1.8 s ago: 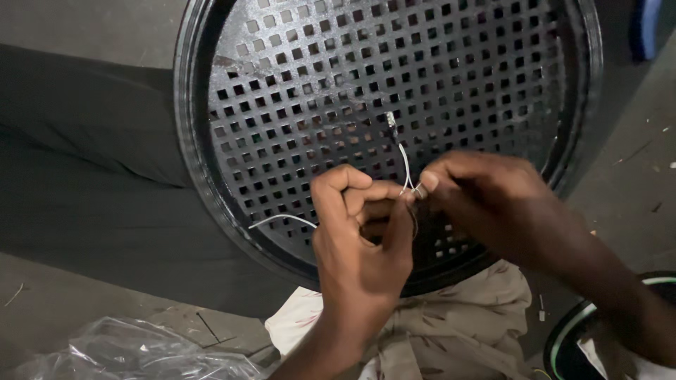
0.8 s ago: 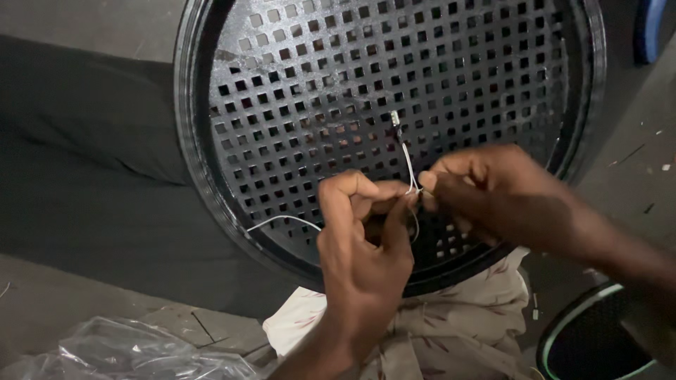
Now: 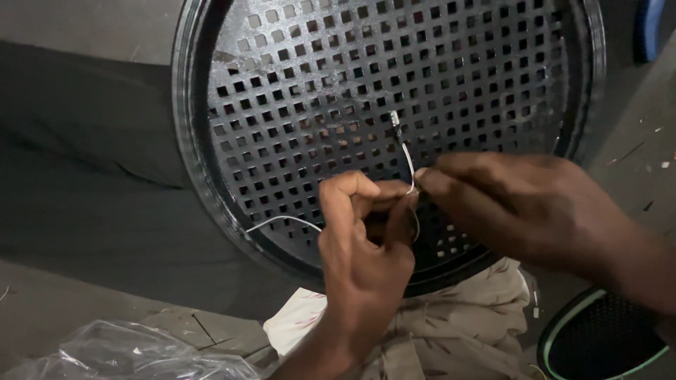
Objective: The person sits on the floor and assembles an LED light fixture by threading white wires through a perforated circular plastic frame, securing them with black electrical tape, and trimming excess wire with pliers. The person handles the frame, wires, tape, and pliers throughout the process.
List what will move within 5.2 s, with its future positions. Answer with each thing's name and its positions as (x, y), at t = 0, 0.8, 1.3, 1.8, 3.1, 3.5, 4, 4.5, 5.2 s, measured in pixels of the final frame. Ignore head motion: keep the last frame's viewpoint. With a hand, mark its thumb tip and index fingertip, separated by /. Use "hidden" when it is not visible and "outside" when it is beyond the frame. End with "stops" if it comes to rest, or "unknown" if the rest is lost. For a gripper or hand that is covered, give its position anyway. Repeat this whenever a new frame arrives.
left hand: (407, 202)/(372, 188) (406, 202)/(371, 188) (405, 196)/(372, 187) (406, 198)/(371, 186) (395, 197)/(354, 174) (396, 191)/(351, 175) (406, 195)/(358, 171) (404, 197)/(360, 175) (394, 197)/(356, 172)
right hand: (462, 214)/(438, 182) (421, 214)/(413, 183) (439, 202)/(443, 205) (442, 204)/(443, 207) (433, 204)/(417, 189) (430, 200)/(424, 186) (444, 206)/(433, 160) (437, 196)/(444, 201) (444, 199)/(424, 187)

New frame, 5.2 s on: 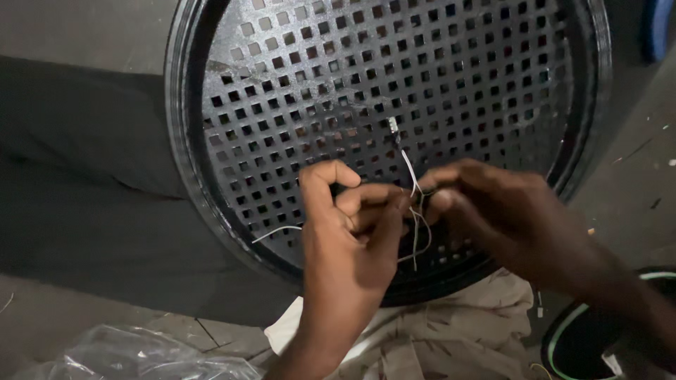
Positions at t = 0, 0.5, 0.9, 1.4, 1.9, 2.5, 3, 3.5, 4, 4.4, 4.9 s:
left hand: (394, 203)/(355, 177) (403, 199)/(358, 179) (403, 207)/(358, 191) (403, 199)/(361, 177) (406, 208)/(393, 188) (402, 201)/(379, 169) (410, 202)/(403, 190) (402, 205)/(405, 187) (404, 197)/(397, 191) (399, 202)/(394, 186) (392, 211)/(387, 185)
right hand: (446, 204)/(425, 191) (426, 206)/(420, 196) (437, 212)/(444, 203) (435, 207)/(419, 200) (436, 219)/(424, 199) (425, 215)/(432, 201) (429, 205)/(419, 206) (425, 199)/(420, 202) (429, 193)/(426, 196) (430, 196)/(424, 195) (416, 203)/(418, 197)

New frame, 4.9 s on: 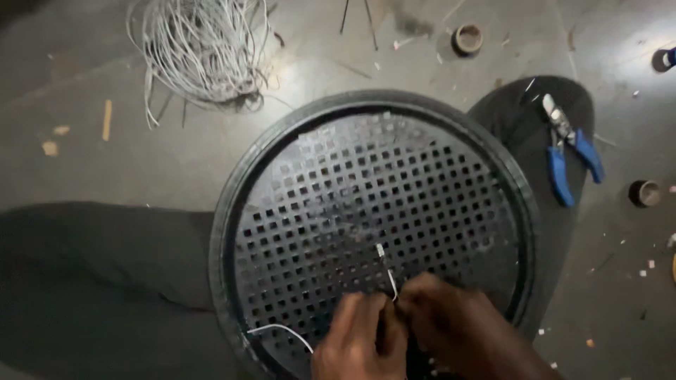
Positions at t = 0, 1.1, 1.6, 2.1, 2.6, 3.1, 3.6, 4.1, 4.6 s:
black electrical tape roll: (467, 40) (422, 61) (356, 150) (367, 151) (358, 147) (360, 146) (361, 154) (355, 160) (378, 165)
left hand: (387, 319)/(382, 293) (318, 162)/(292, 105) (354, 172)/(341, 127) (365, 173)/(350, 138) (346, 169)/(335, 130) (355, 165)/(339, 153) (304, 147)/(290, 133) (343, 162)/(337, 147) (368, 177)/(357, 149)
right hand: (410, 309)/(411, 303) (436, 102)/(429, 82) (385, 178)/(368, 160) (395, 164)/(384, 174) (386, 172)/(374, 159) (374, 180)/(369, 155) (376, 182)/(372, 162) (376, 185)/(369, 166) (411, 155)/(386, 150)

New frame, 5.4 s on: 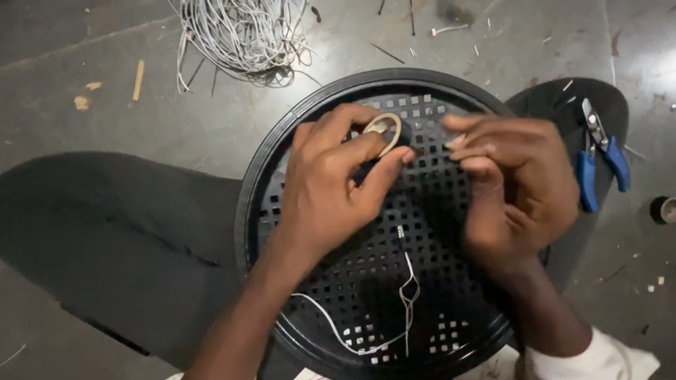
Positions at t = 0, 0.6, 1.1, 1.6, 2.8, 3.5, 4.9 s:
round black perforated plastic frame: (398, 227) (398, 227) (398, 227) (387, 215) (387, 232) stops
white wire with small connector: (410, 289) (410, 289) (410, 289) (410, 289) (450, 277) (442, 283) (448, 285)
black electrical tape roll: (380, 136) (467, 224) (435, 243) (614, 166) stops
left hand: (419, 164)/(401, 147) (527, 278)/(507, 240) (431, 267)/(411, 189) (298, 118)/(287, 112) (448, 281)/(436, 256) (422, 279)/(420, 270) (411, 262)/(425, 275)
right hand: (477, 138)/(472, 141) (515, 108)/(552, 127) (462, 268)/(519, 236) (585, 183)/(628, 179) (457, 282)/(501, 250) (461, 287)/(497, 251) (466, 284)/(481, 261)

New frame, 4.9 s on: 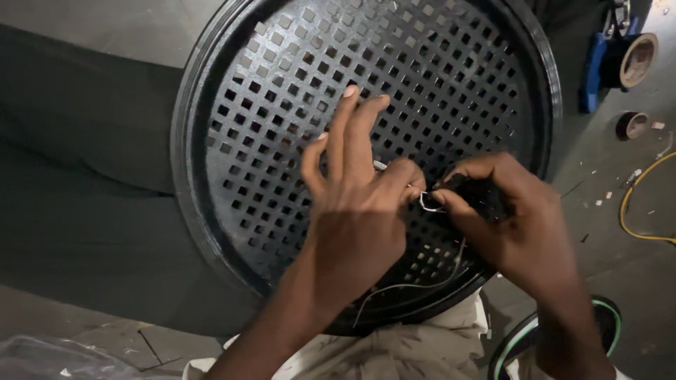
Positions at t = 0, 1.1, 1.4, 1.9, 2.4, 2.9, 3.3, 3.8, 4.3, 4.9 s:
left hand: (391, 179)/(406, 193) (416, 180)/(408, 191) (417, 174)/(404, 188) (427, 201)/(406, 197) (421, 199)/(411, 194) (415, 205)/(415, 193) (414, 202)/(410, 195) (422, 196)/(410, 193) (419, 204)/(409, 196) (419, 202)/(404, 191)
right hand: (445, 201)/(462, 176) (445, 204)/(450, 189) (429, 202)/(433, 182) (433, 198)/(443, 183) (436, 209)/(429, 194) (440, 212)/(439, 188) (441, 204)/(438, 189) (430, 207)/(435, 192) (440, 201)/(433, 191) (438, 185)/(444, 177)

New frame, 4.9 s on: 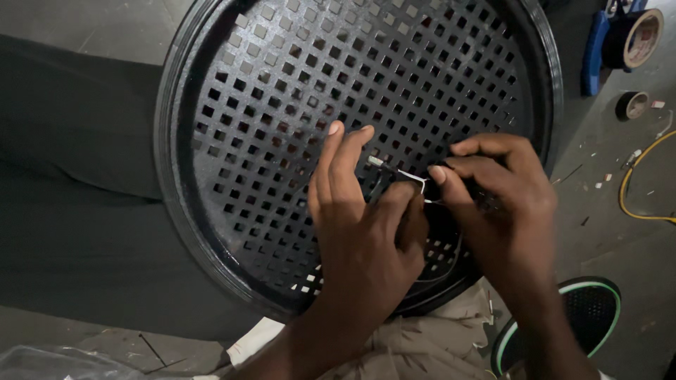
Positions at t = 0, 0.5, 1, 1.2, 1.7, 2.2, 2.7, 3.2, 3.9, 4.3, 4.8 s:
white wire with small connector: (425, 190) (422, 191) (421, 192) (424, 194) (430, 185) (435, 193) (427, 199) (431, 197) (433, 199) (438, 200) (428, 202)
left hand: (420, 195)/(405, 184) (419, 200)/(403, 196) (401, 197)/(411, 161) (403, 187)/(410, 186) (404, 185)/(410, 188) (415, 189)/(412, 187) (405, 193)/(406, 194) (414, 175)/(400, 192) (416, 172)/(404, 188) (423, 181)/(412, 193) (407, 182)/(407, 196)
right hand: (439, 177)/(445, 167) (436, 202)/(442, 182) (435, 210)/(432, 190) (432, 213)/(428, 193) (428, 212)/(434, 193) (444, 204)/(457, 194) (437, 182)/(443, 172) (452, 190)/(465, 184) (419, 221)/(428, 192) (425, 216)/(446, 191) (446, 208)/(447, 204)

